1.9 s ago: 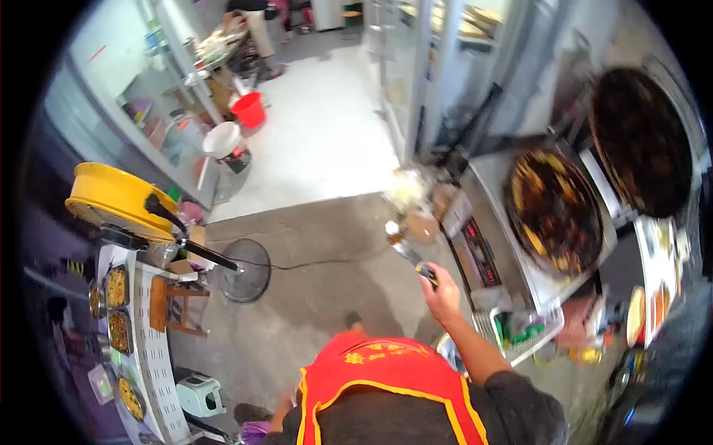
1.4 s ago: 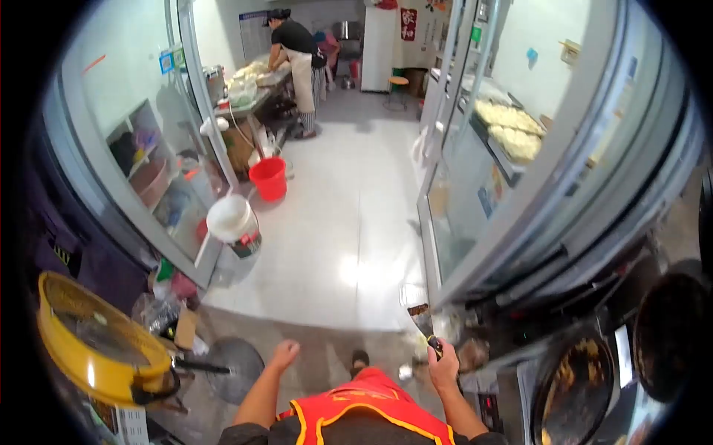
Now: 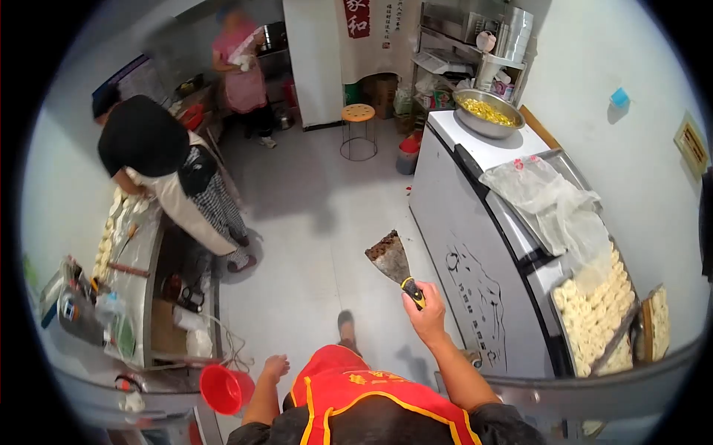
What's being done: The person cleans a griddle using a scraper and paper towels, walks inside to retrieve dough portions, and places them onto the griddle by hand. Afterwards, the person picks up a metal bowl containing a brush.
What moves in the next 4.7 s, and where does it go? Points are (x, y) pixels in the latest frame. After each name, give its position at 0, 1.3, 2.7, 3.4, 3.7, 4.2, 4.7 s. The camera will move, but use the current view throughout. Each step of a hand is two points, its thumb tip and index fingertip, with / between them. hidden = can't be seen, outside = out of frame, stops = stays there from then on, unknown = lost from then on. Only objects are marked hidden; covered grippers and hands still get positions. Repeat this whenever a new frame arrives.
metal scraper with black and yellow handle: (397, 269) (477, 106) (449, 78) (434, 72) (430, 76) (434, 75) (464, 87)
white paper towel roll: hidden (477, 71) (423, 71) (417, 71) (407, 68) (400, 71) (399, 75)
left hand: (286, 353)/(288, 357) (478, 73)/(475, 68) (414, 79)/(425, 68) (411, 81)/(418, 77) (407, 67)/(413, 75) (392, 70)/(406, 76) (394, 73)/(405, 82)
right hand: (407, 296)/(417, 286) (462, 109)/(469, 108) (438, 79)/(441, 80) (423, 71)/(427, 77) (417, 78)/(425, 79) (424, 79)/(429, 78) (452, 93)/(455, 93)

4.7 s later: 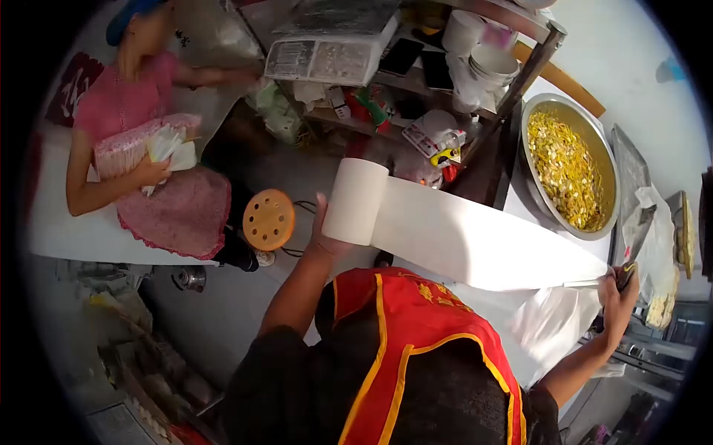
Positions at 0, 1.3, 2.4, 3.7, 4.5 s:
metal scraper with black and yellow handle: (634, 254) (450, 238) (531, 251) outside outside
white paper towel roll: (355, 201) (410, 239) (425, 68) (606, 238) hidden
length of white paper towel: (524, 278) (433, 276) (462, 251) (527, 441) outside
left hand: (318, 191)/(363, 182) (419, 241)/(429, 232) (436, 89)/(404, 56) (531, 419)/(552, 411) outside
right hand: (612, 277)/(616, 270) (433, 253)/(433, 245) (497, 265)/(502, 262) outside outside

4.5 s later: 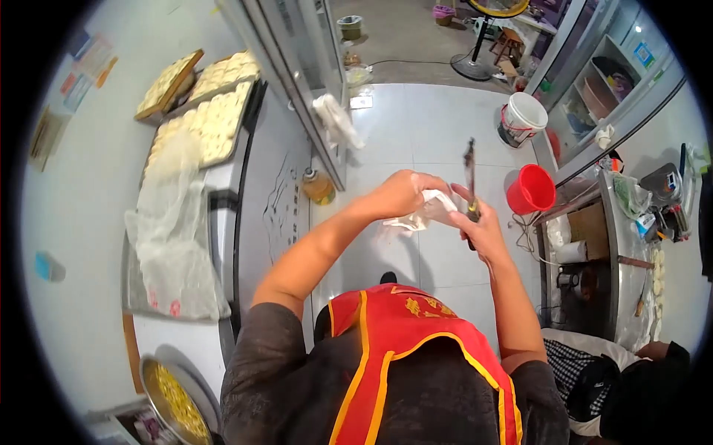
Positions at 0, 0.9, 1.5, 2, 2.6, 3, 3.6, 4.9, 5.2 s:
metal scraper with black and yellow handle: (471, 192) (437, 38) (424, 1) outside outside outside outside outside outside
length of white paper towel: (427, 211) (413, 27) outside outside outside outside outside outside outside
left hand: (424, 194)/(444, 188) (418, 20)/(416, 25) outside outside outside outside outside outside outside
right hand: (455, 216)/(456, 200) (445, 46)/(453, 44) (422, 3)/(428, 1) outside outside outside outside outside outside

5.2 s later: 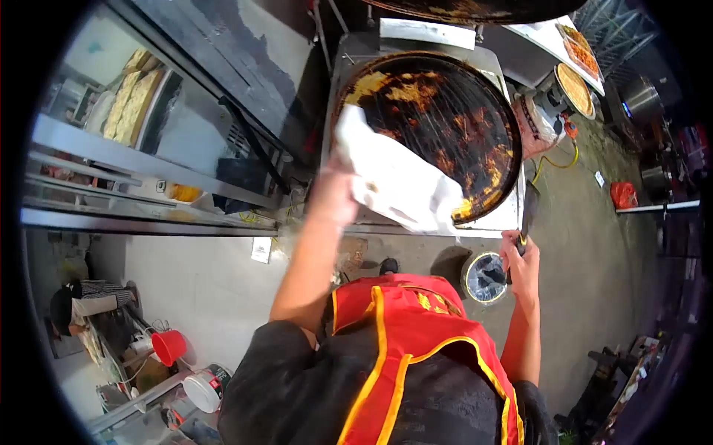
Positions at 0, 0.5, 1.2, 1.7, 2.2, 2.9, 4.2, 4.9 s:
metal scraper with black and yellow handle: (526, 222) (541, 152) (510, 146) (516, 166) (521, 186) (503, 180) (503, 104) (413, 62)
length of white paper towel: (396, 178) (447, 117) (474, 142) (484, 179) (495, 185) (498, 165) (493, 106) (405, 69)
left hand: (364, 163)/(361, 141) (443, 105)/(441, 85) (459, 134)/(470, 125) (477, 189)/(489, 179) (473, 201)/(483, 191) (411, 207)/(416, 200) (386, 206)/(388, 198) (379, 242)/(378, 234)
right hand: (507, 238)/(504, 238) (523, 172)/(519, 155) (506, 148)/(493, 158) (497, 189)/(504, 184) (524, 210)/(528, 197) (502, 195)/(502, 195) (517, 110)/(512, 105) (430, 59)/(422, 56)

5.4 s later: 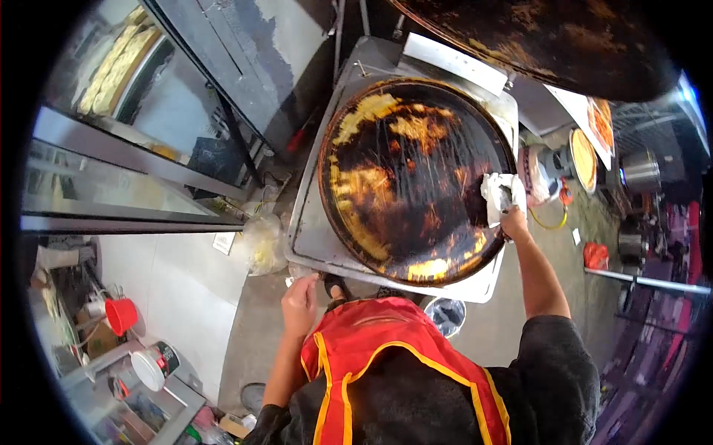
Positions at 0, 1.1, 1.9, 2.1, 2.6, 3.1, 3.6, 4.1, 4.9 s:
metal scraper with black and yellow handle: (506, 202) (531, 183) (503, 201) (503, 211) (484, 247) (384, 259) (334, 160) (365, 128) (355, 123)
length of white paper towel: (500, 195) (500, 207) (499, 214) (498, 220) (476, 256) (379, 254) (327, 166) (342, 139) (353, 119)
left hand: (312, 285)/(315, 277) (375, 293)/(378, 286) (391, 295)/(395, 287) (385, 298)/(388, 291) (363, 300)/(366, 292) (311, 298)/(313, 290) unknown
right hand: (507, 211)/(510, 208) (553, 188)/(545, 181) (523, 191)/(513, 194) (521, 199)/(511, 202) (505, 244)/(491, 239) (402, 283)/(396, 271) (331, 179)/(342, 173) (369, 143)/(380, 133) (377, 106)/(362, 110)

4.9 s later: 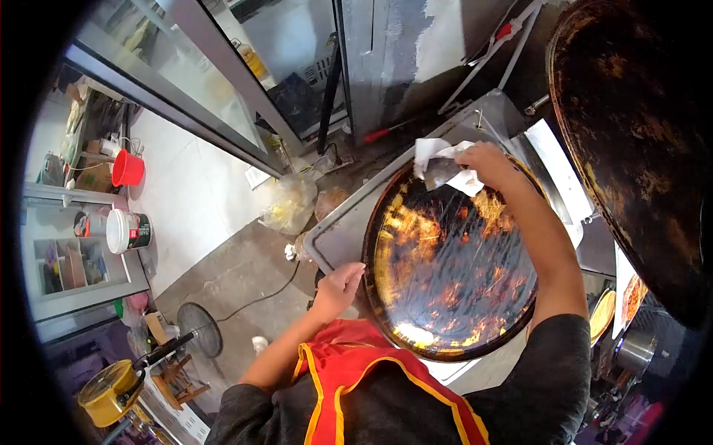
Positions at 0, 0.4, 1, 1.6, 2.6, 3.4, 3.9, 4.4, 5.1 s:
metal scraper with black and yellow handle: (446, 170) (491, 167) (525, 210) (511, 177) (505, 175) (467, 172) (529, 199) (520, 192) (547, 228)
length of white paper towel: (446, 165) (492, 163) (502, 165) (491, 151) (485, 158) (452, 161) (528, 185) (543, 214) (538, 210)
left hand: (360, 274)/(360, 267) (374, 274)/(375, 266) (484, 182)/(483, 167) (488, 161)/(484, 159) (462, 201)/(469, 182) (394, 281)/(402, 264) (400, 286)/(405, 271) (352, 279)/(357, 263) (333, 273)/(339, 260)
right hand: (475, 169)/(459, 164) (514, 175)/(506, 166) (539, 227)/(539, 216) (531, 178)/(523, 177) (530, 181)/(520, 177) (491, 184)/(481, 173) (530, 224)/(532, 209) (508, 204)/(512, 205) (558, 247)/(559, 234)

